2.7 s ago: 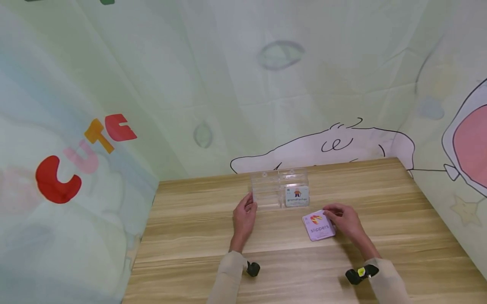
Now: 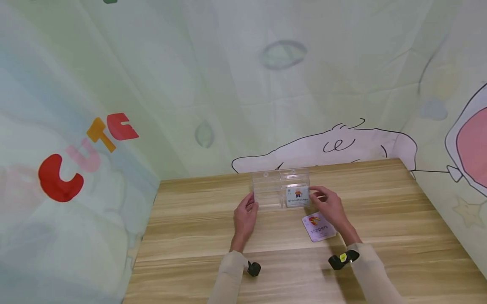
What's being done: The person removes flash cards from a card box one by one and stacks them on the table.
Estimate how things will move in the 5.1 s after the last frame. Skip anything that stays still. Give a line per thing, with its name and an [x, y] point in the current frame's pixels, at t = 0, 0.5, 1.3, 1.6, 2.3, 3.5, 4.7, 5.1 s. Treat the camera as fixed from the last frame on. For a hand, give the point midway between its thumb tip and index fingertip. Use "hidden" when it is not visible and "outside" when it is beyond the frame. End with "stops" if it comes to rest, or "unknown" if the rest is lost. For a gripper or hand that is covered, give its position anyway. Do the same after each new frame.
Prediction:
light blue grandfather flash card: [298, 197] [297, 197] [295, 198] [295, 197] [302, 196] [317, 223] stops
right hand: [300, 190] [299, 192] [296, 193] [296, 192] [303, 187] [313, 206] [319, 208] [321, 204]

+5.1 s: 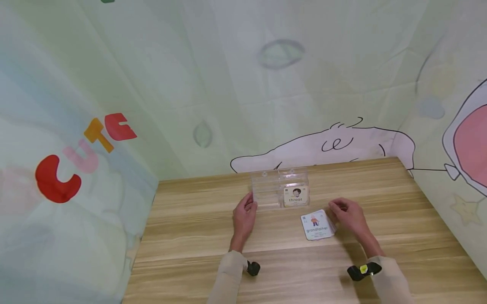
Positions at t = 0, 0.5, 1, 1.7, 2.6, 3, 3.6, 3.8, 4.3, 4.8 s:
cream throat flash card: [296, 197] [296, 197] [296, 197] [296, 196] [293, 197] [292, 198] [297, 195] [300, 195] [307, 200] [314, 211]
right hand: [319, 203] [314, 195] [305, 192] [298, 191] [294, 191] [292, 191] [296, 188] [300, 187] [307, 190] [314, 199]

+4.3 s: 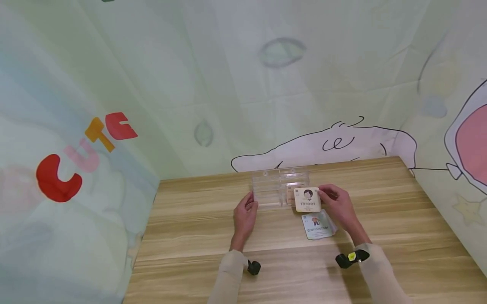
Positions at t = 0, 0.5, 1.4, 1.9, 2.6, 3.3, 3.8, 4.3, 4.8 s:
cream throat flash card: [307, 199] [314, 211] [317, 223] stops
right hand: [308, 189] [315, 198] [315, 211] [316, 212] [321, 204] [314, 190] [306, 186] [300, 186] [300, 188]

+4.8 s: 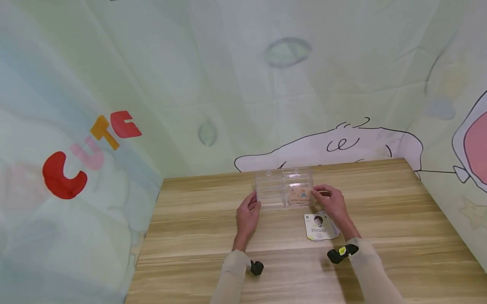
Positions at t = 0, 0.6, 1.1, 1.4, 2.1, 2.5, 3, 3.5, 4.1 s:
orange play football flash card: [300, 196] [303, 193] [312, 195] [314, 201] [320, 218] [319, 224] stops
right hand: [303, 189] [305, 186] [310, 185] [314, 188] [319, 204] [317, 210] [318, 213] [320, 212] [325, 212]

